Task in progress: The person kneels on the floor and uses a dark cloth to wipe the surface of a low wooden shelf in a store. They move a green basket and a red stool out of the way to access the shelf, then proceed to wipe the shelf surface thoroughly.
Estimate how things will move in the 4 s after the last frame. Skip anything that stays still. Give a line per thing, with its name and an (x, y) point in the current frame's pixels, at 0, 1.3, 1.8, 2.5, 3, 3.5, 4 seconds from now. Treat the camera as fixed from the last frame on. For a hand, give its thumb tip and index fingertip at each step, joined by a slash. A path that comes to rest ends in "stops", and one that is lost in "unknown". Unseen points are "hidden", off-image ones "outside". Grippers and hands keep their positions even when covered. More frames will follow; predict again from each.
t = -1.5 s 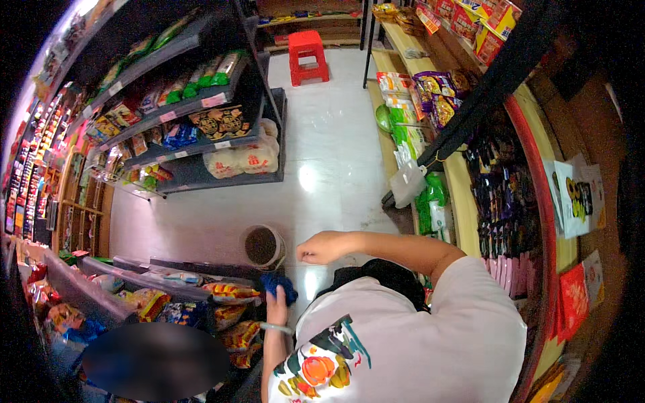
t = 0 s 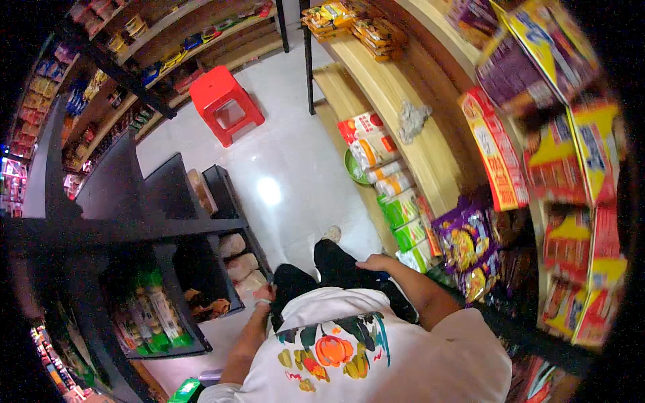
dark blue cloth: hidden (370, 215) (362, 198) (348, 192) (384, 197) (356, 189) (323, 172)
green plastic basket: (356, 167) (356, 167) (364, 170) (306, 172) (300, 176) (307, 173) (308, 172)
red paper gift bag: hidden hidden hidden (384, 179) (385, 177) (363, 176) (329, 154)
left hand: (278, 287)/(270, 287) (339, 168)/(337, 166) (344, 164)/(343, 162) (283, 162)/(282, 160) (278, 167)/(277, 164) (283, 168)/(282, 166) (286, 169)/(285, 168)
right hand: (357, 265)/(368, 268) (372, 208)/(369, 212) (366, 189)/(365, 192) (354, 188)/(357, 187) (391, 190)/(396, 187) (366, 186)/(368, 186) (329, 173)/(330, 172)

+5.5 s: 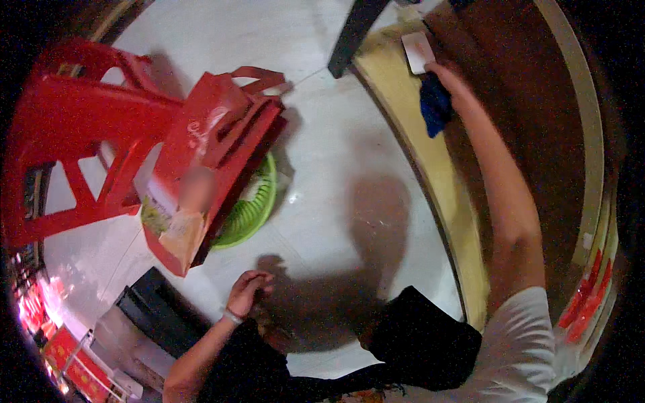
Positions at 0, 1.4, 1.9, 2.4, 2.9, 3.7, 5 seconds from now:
dark blue cloth: (434, 104) (341, 275) (332, 287) (370, 273) (520, 213) (472, 55) (486, 77)
red and yellow price tag with white back: (417, 52) (270, 204) stops
left hand: (263, 275)/(267, 270) (328, 289)/(329, 270) (337, 338)/(333, 321) (348, 332)/(367, 319) (317, 305)/(325, 299) (297, 301)/(302, 295) (302, 299)/(307, 294)
right hand: (433, 65)/(431, 68) (371, 259)/(361, 258) (360, 266)/(347, 260) (351, 294)/(340, 267) (531, 190)/(545, 183) (483, 47)/(484, 32) (507, 101)/(511, 83)

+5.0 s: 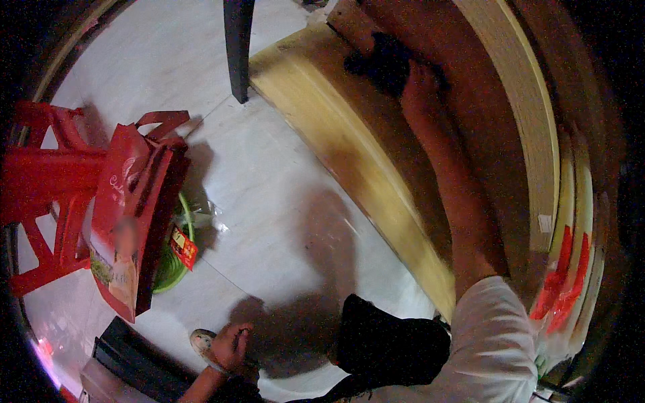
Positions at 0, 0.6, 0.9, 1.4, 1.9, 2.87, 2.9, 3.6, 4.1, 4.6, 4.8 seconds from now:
dark blue cloth: (385, 63) (461, 212) (430, 123) (349, 30) (317, 67) (322, 13) outside (335, 13) (432, 154) (456, 181) (407, 84)
left hand: (244, 333)/(248, 327) (244, 328)/(247, 323) (241, 329)/(245, 322) (234, 348)/(236, 343) (233, 348)/(235, 342) (230, 345)/(234, 341) (231, 345)/(235, 341) (234, 340)/(237, 336) (237, 333)/(242, 331) (233, 324)/(236, 322) (236, 329)/(239, 327)
right hand: (412, 80)/(413, 61) (461, 215)/(473, 203) (428, 129)/(442, 106) (349, 13)/outside (317, 90)/(305, 75) (340, 13)/(336, 4) (338, 12)/(335, 2) (345, 32)/(339, 22) (439, 166)/(436, 152) (466, 186)/(466, 169) (433, 121)/(430, 103)

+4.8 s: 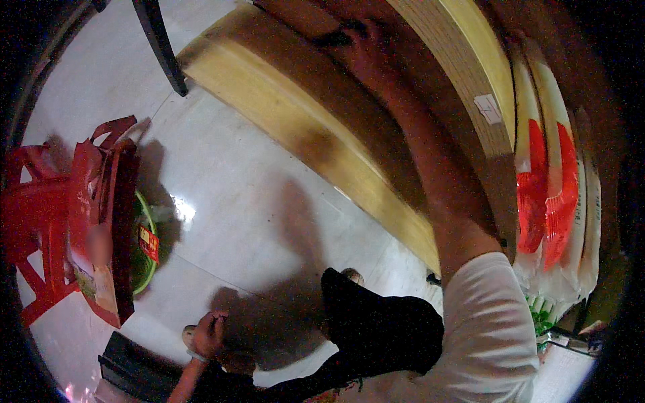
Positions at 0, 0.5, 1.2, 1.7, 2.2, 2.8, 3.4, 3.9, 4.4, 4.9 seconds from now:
dark blue cloth: (341, 36) (376, 79) (420, 126) (414, 146) (425, 130) (467, 201) (424, 207) (407, 200) (444, 204) (388, 144)
left hand: (220, 319)/(224, 316) (228, 317)/(234, 313) (231, 303)/(236, 299) (225, 309)/(230, 306) (230, 298)/(235, 297) (234, 307)/(238, 305) (239, 298)/(243, 297) (233, 297)/(237, 295) (230, 298)/(234, 294) (240, 290)/(242, 287)
right hand: (376, 67)/(369, 50) (379, 75)/(382, 62) (423, 132)/(426, 113) (432, 172)/(430, 158) (427, 153)/(428, 130) (464, 199)/(470, 184) (449, 211)/(456, 203) (414, 202)/(425, 189) (453, 208)/(463, 202) (383, 151)/(391, 135)

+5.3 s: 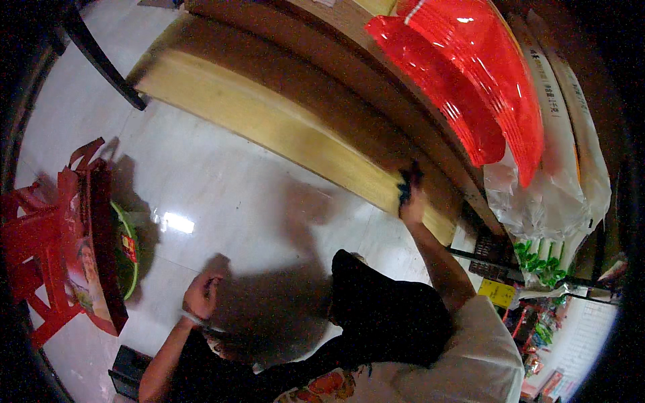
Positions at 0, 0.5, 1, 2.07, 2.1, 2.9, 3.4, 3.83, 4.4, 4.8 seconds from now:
dark blue cloth: (408, 183) (359, 174) (345, 134) (217, 106) (232, 103) (304, 65) (183, 32) (207, 81) (230, 52) (200, 39)
left hand: (213, 282)/(217, 277) (207, 276)/(209, 270) (205, 272)/(191, 246) (214, 219)/(179, 207) (213, 219)/(178, 208) (218, 220)/(182, 207) (218, 224)/(180, 209) (217, 225)/(183, 210) (218, 225)/(186, 211) unknown
right hand: (400, 195)/(406, 178) (359, 188)/(362, 174) (357, 137)/(351, 121) (229, 105)/(229, 89) (251, 104)/(257, 85) (326, 55)/(325, 43) (183, 32)/(175, 26) (205, 62)/(205, 49) (220, 49)/(233, 31) (200, 46)/(201, 28)

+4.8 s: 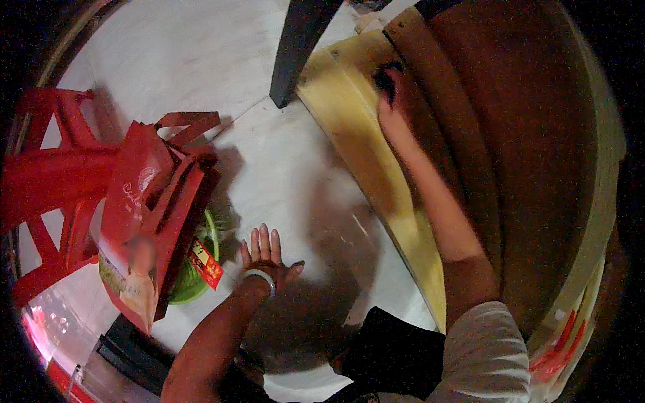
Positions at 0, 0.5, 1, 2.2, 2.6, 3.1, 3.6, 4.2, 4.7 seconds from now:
dark blue cloth: (386, 78) (363, 26) (384, 37) (388, 107) (373, 46) (336, 136) (334, 125) (310, 118) (351, 87)
right hand: (382, 84)/(395, 66) (345, 32)/(348, 23) (368, 46)/(364, 30) (391, 100)/(391, 85) (340, 61)/(338, 53) (340, 138)/(333, 119) (326, 138)/(318, 128) (294, 134)/(293, 132) (350, 101)/(353, 78)

